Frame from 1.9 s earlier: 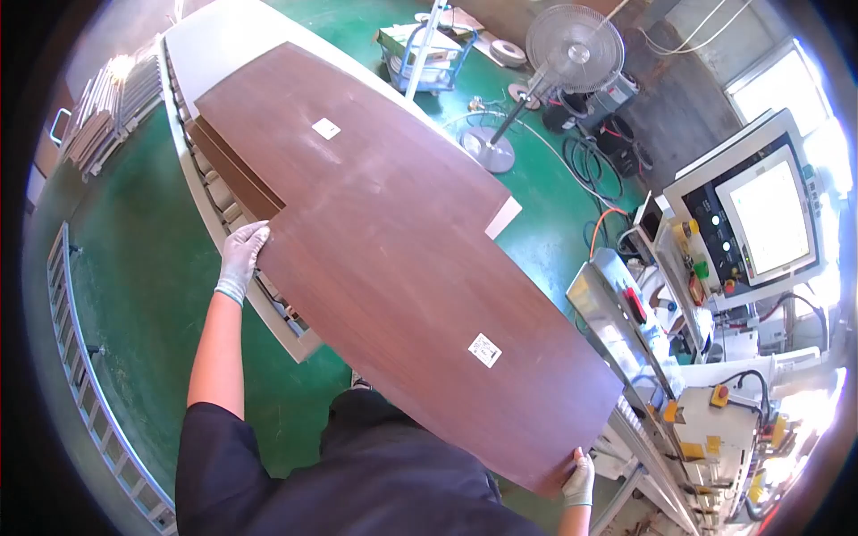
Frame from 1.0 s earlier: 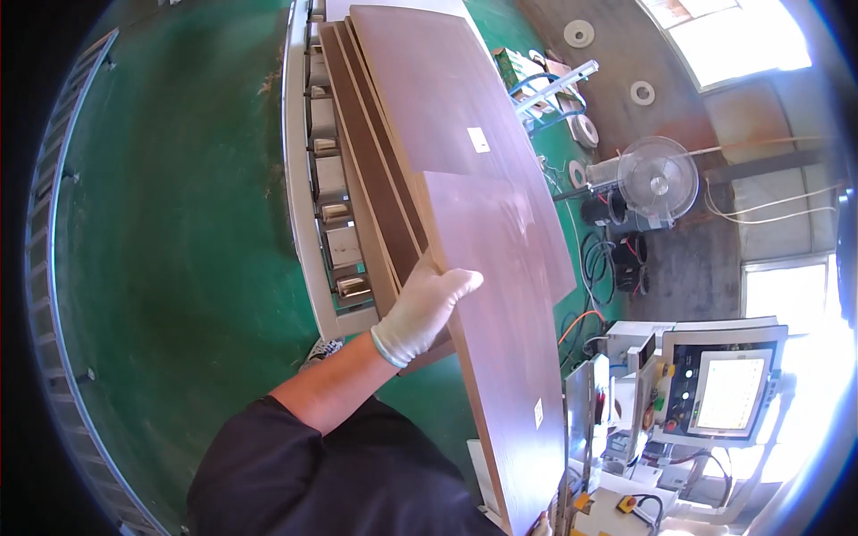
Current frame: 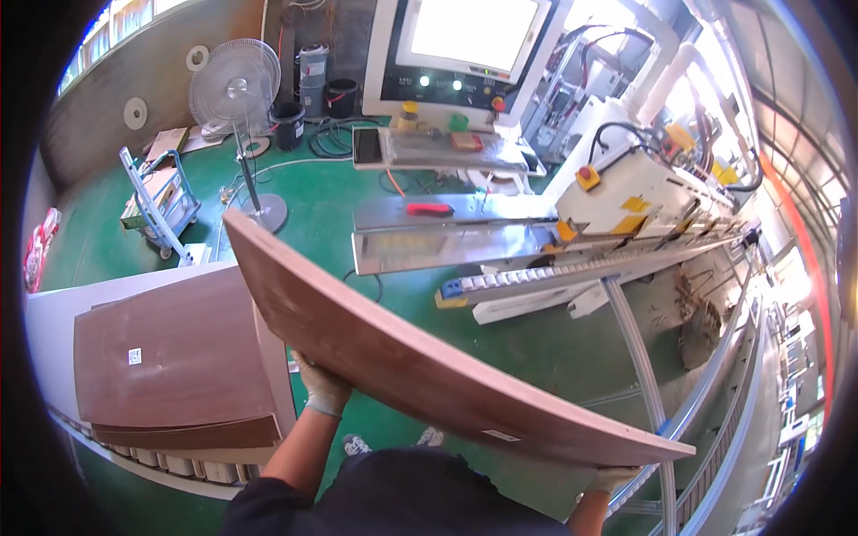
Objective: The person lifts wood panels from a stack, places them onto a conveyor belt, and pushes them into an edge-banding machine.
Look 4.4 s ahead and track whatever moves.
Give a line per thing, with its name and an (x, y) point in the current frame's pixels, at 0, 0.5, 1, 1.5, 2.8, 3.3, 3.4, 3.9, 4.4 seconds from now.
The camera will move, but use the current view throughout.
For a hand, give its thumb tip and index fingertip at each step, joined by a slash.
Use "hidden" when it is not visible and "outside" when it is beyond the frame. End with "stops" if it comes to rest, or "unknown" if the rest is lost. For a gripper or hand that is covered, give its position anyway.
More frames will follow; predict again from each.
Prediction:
brown wood panel with white label: (422, 375) (459, 398) (528, 366) (513, 365) (515, 337) (546, 323) (555, 323) (597, 331) (654, 299)
left hand: (293, 345)/(322, 324) (347, 350)/(373, 337) (432, 324)/(430, 320) (447, 314)/(446, 319) (447, 271)/(451, 284) (470, 268)/(471, 281) (477, 269)/(478, 280) (531, 250)/(535, 262) (511, 273)/(506, 259)
right hand: (643, 469)/(641, 451) (640, 466)/(648, 461) (612, 506)/(607, 505) (570, 520)/(566, 519) (585, 490)/(584, 500) (601, 472)/(592, 480) (608, 470)/(597, 479) (633, 438)/(632, 444) (631, 447)/(625, 441)

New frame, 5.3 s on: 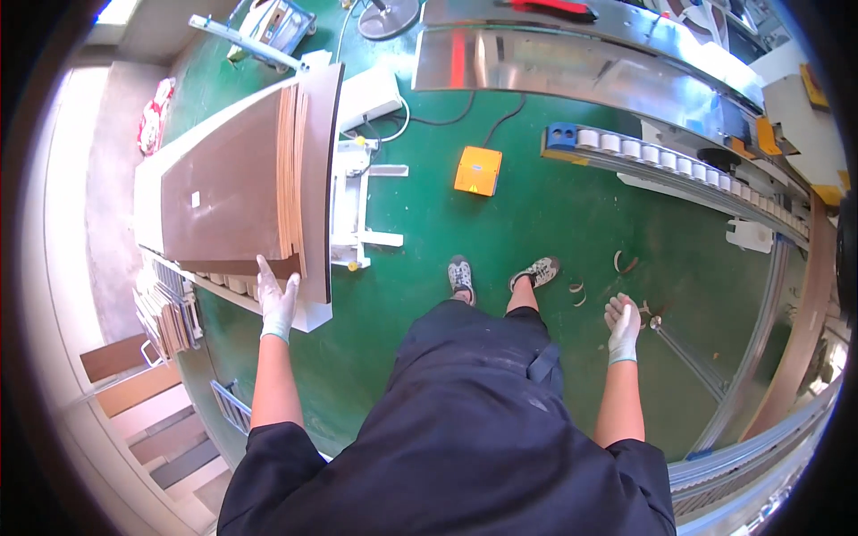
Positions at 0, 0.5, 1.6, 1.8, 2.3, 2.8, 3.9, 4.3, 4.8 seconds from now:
left hand: (295, 278)/(257, 256) (338, 268)/(311, 240) (308, 359)/(314, 355) (281, 372)/(285, 367) (218, 295)/(220, 288) (180, 255)/(179, 248) (192, 253)/(194, 245) (202, 244)/(211, 239) (237, 248)/(227, 243)
right hand: (627, 299)/(620, 295) (430, 249)/(432, 250) (334, 161)/(344, 149) (340, 149)/(357, 143) (268, 184)/(268, 162) (176, 206)/(175, 189) (251, 328)/(258, 321) (344, 411)/(352, 406) (363, 383)/(378, 375)

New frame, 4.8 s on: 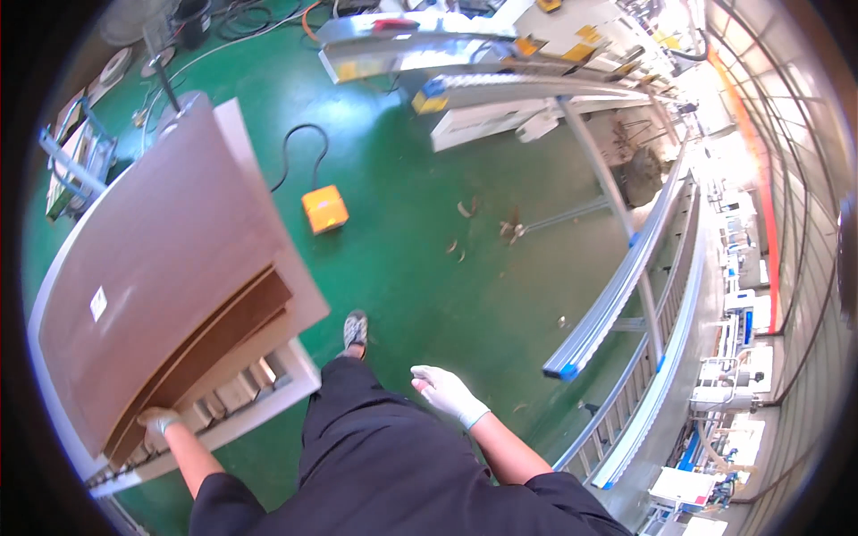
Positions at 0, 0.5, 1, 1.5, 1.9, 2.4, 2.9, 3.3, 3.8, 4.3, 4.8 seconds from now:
orange air blow gun with long nozzle: hidden hidden (442, 13) outside outside (299, 40) (344, 81) (332, 55) (255, 52) (150, 108) (159, 162)
left hand: (159, 409)/(145, 411) (180, 390)/(181, 390) (196, 147)/(172, 152) (405, 16)/(375, 10) (249, 43)/(278, 32) (170, 254)/(154, 279) (205, 316)/(223, 358) (201, 310)/(217, 359) (209, 328)/(223, 371) (206, 303)/(211, 340) (209, 295)/(206, 327)
right hand: (416, 380)/(417, 366) (440, 151)/(436, 146) (442, 16)/(436, 8) (407, 10)/outside (384, 29)/(366, 7) (313, 40)/(310, 37) (351, 70)/(341, 69) (340, 55)/(332, 48) (263, 55)/(270, 50) (160, 107)/(165, 101) (173, 148)/(161, 154)

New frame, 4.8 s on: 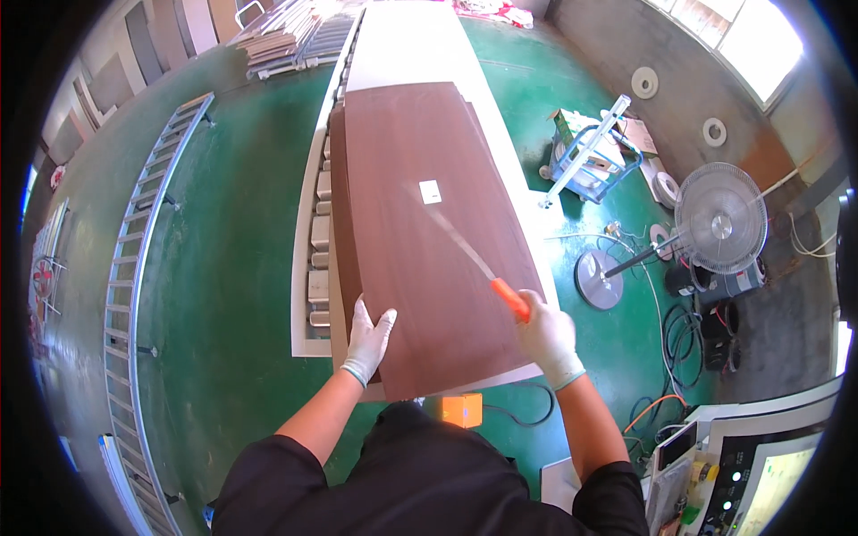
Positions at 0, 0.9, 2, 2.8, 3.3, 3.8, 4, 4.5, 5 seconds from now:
brown wood panel with white label: (432, 228) (432, 228) (432, 228) (432, 228) (441, 266) (399, 328) (399, 392) outside outside
orange air blow gun with long nozzle: (512, 300) (570, 471) outside outside stops
left hand: (391, 312)/(372, 292) (377, 336)/(371, 333) (357, 295)/(352, 287) (371, 328)/(364, 319) (392, 364)/(381, 366) (349, 440)/(360, 433) (322, 367)/(347, 372) (345, 454)/(362, 457) outside
right hand: (523, 314)/(523, 299) (581, 470)/(581, 463) outside outside (441, 431)/(438, 420) (411, 448)/(418, 435) (424, 524)/(432, 510) outside outside

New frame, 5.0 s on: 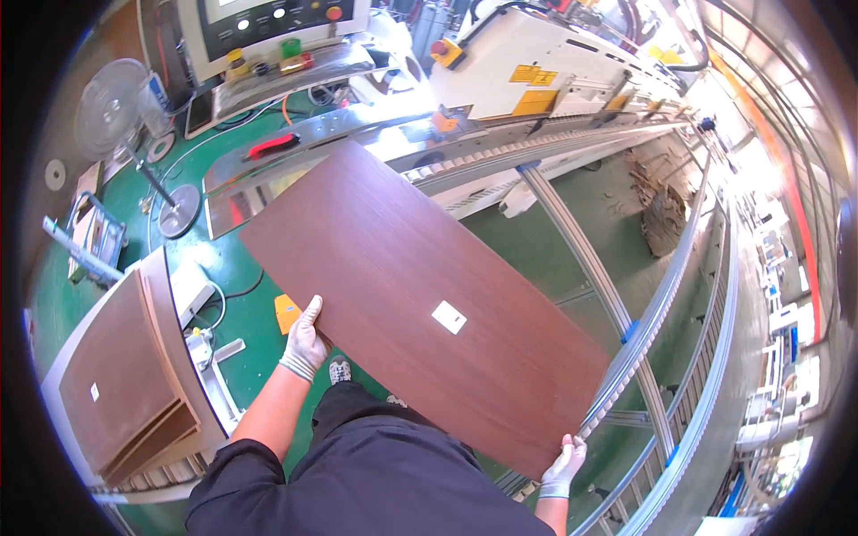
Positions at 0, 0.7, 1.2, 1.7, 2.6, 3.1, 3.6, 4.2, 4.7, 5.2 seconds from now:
brown wood panel with white label: (422, 301) (373, 239) (375, 208) (432, 179) (534, 207) (561, 179) stops
brown wood panel with white label: (114, 382) (114, 382) (114, 382) (114, 382) (114, 382) (114, 382) (114, 382) (128, 390) (125, 391) (137, 392)
left hand: (316, 299)/(325, 295) (283, 182)/(280, 181) (290, 177)/(282, 163) (344, 218)/(333, 192) (402, 201)/(399, 173) (254, 274)/(243, 252) (200, 407)/(179, 389) (227, 471)/(228, 464) (249, 481)/(247, 472) (197, 460)/(208, 453)
right hand: (568, 436)/(571, 435) (518, 451)/(509, 457) (515, 439)/(508, 451) (547, 411)/(538, 419) (597, 349)/(601, 352) (534, 318)/(526, 318) (304, 351)/(303, 351) (193, 420)/(184, 384) (190, 388)/(186, 387) (193, 400)/(192, 383)

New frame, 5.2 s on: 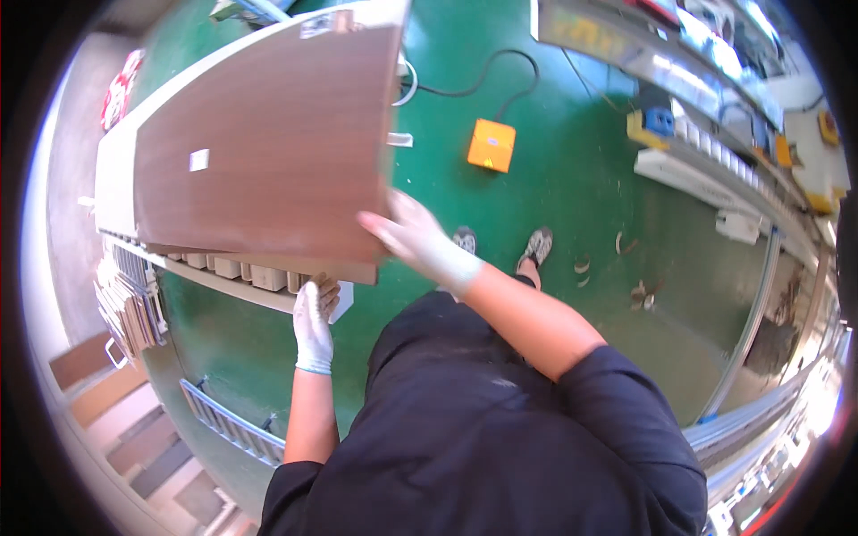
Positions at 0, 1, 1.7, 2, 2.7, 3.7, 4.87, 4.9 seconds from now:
brown wood panel with white label: (255, 154) (462, 165) (654, 283) (646, 271) (647, 239) (705, 225) (757, 284) (757, 285)
left hand: (305, 285)/(323, 275) (256, 248)/(287, 211) (539, 174)/(566, 175) (596, 194)/(602, 190) (616, 26)/(606, 11) (684, 90)/(696, 72) (684, 102)/(688, 90) (672, 101)/(677, 86)
right hand: (367, 227)/(374, 198) (704, 306)/(691, 283) (616, 489)/(620, 471) (591, 474)/(592, 465) (599, 447)/(586, 439) (650, 441)/(633, 450) (696, 422)/(689, 416) (694, 416)/(688, 410)

